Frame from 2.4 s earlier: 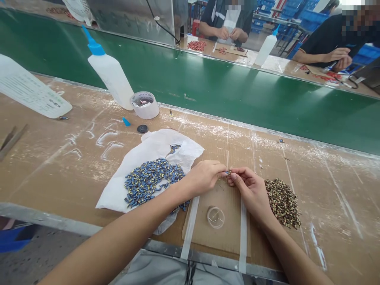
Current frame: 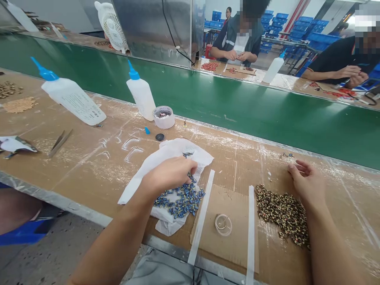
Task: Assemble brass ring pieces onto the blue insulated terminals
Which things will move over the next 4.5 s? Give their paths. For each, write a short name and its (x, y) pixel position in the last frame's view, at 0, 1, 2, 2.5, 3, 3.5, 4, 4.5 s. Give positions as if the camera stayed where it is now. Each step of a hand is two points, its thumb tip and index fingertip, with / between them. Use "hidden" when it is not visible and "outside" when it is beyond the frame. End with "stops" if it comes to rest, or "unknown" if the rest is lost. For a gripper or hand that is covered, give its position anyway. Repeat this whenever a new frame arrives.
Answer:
blue terminal with brass ring fitted: (293, 164) (284, 146) stops
blue insulated terminal: (191, 176) hidden hidden (238, 192) (238, 192) (237, 191) (238, 192) hidden
thin wooden glue pick: (221, 226) (221, 226) (224, 223) (250, 189) (245, 188) (243, 189) (247, 189) (224, 222)
left hand: (188, 179)/(191, 177) (219, 176)/(219, 178) (236, 187)/(238, 186) (240, 194)/(239, 194) (239, 196)/(238, 195) (239, 196)/(239, 195) (238, 197)/(239, 196) (234, 193)/(238, 194)
right hand: (290, 164)/(293, 161) (230, 221)/(224, 209) (226, 219)/(226, 228) (262, 189)/(261, 188) (251, 188)/(251, 188) (249, 190)/(249, 191) (257, 190)/(257, 189) (228, 225)/(224, 221)

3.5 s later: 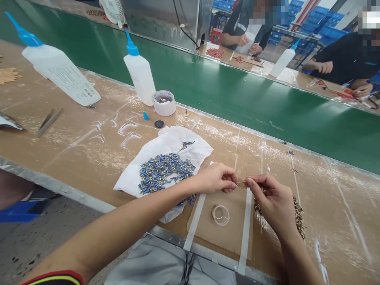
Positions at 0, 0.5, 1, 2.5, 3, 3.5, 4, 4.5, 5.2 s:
blue insulated terminal: (236, 184) (236, 185) hidden (240, 177) (241, 178) (237, 182) (237, 182) (237, 176) (236, 176)
brass ring piece: hidden hidden hidden (249, 175) (245, 176) (240, 181) (240, 181) (240, 175) (238, 175)
thin wooden glue pick: (242, 182) (246, 182) (222, 212) stops
left hand: (237, 188)/(237, 188) (236, 189)/(237, 188) (232, 185)/(236, 187) (240, 178)/(240, 181) (240, 180)/(238, 182) (231, 180)/(230, 183) (234, 183)/(234, 187) (234, 177)/(233, 182) (232, 177)/(229, 182)
right hand: (248, 183)/(248, 183) (257, 183)/(256, 183) (226, 216)/(222, 212) (250, 177)/(249, 177) (245, 180)/(244, 181) (239, 183)/(243, 188) (240, 185)/(245, 191) (239, 178)/(238, 179) (238, 179)/(236, 179)

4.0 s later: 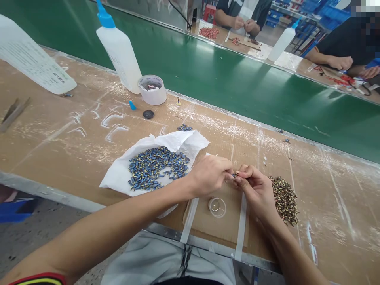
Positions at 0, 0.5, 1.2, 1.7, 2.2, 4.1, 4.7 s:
blue insulated terminal: (233, 175) (229, 168) (228, 169) (227, 175) (225, 169) (322, 144) (298, 144)
brass ring piece: (236, 174) (232, 167) (231, 167) (230, 174) (228, 168) (323, 142) (300, 145)
right hand: (237, 177)/(241, 183) (235, 170)/(234, 171) (234, 170)/(232, 171) (230, 175)/(230, 181) (235, 168)/(230, 172) (342, 142)/(325, 143) (273, 157)/(261, 157)

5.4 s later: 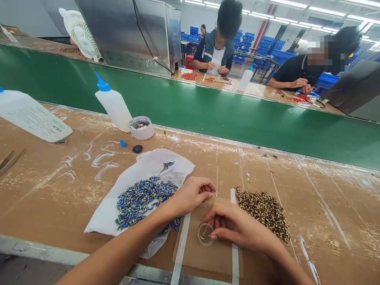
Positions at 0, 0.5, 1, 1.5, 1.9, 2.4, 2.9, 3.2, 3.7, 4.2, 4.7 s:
thin wooden glue pick: (207, 228) (207, 231) (209, 234) (222, 206) (223, 192) (223, 192) (223, 194) (223, 194) (221, 202) (206, 237) (206, 237)
right hand: (209, 241)/(206, 227) (208, 229)/(208, 230) (213, 226)/(210, 235) (228, 203)/(226, 202) (231, 191)/(231, 188) (229, 193)/(229, 190) (228, 195)/(226, 192) (227, 195)/(226, 193) (228, 209)/(227, 211) (233, 200)/(227, 191) (238, 191)/(240, 194)

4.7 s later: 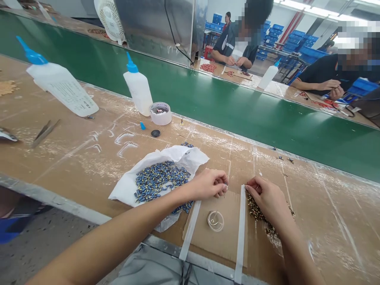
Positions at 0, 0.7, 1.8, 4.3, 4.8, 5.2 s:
blue insulated terminal: (226, 185) (229, 179) (228, 187) hidden (217, 180) (222, 179)
brass ring piece: (246, 187) (241, 178) (231, 185) hidden (219, 179) (224, 178)
right hand: (248, 186)/(250, 190) (241, 181)/(240, 178) (232, 188)/(233, 193) unknown

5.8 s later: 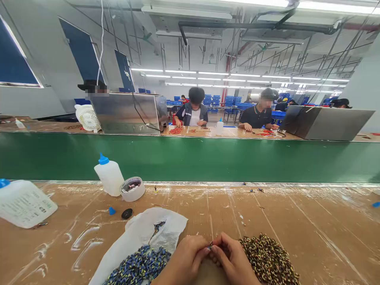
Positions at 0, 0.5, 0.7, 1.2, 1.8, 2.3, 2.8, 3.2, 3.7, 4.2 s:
left hand: (209, 248)/(208, 262) (210, 248)/(209, 261) (208, 251)/(207, 262) (209, 247)/(207, 262) (210, 243)/(205, 261) (212, 246)/(213, 256) (211, 243)/(209, 256) (213, 245)/(209, 259) stops
right hand: (213, 245)/(213, 254) (214, 243)/(213, 252) (211, 246)/(213, 257) (214, 242)/(212, 245) (214, 240)/(210, 236) (211, 242)/(211, 241) (214, 239)/(214, 245) (214, 240)/(214, 246) (213, 244)/(215, 252) (209, 248)/(213, 254)

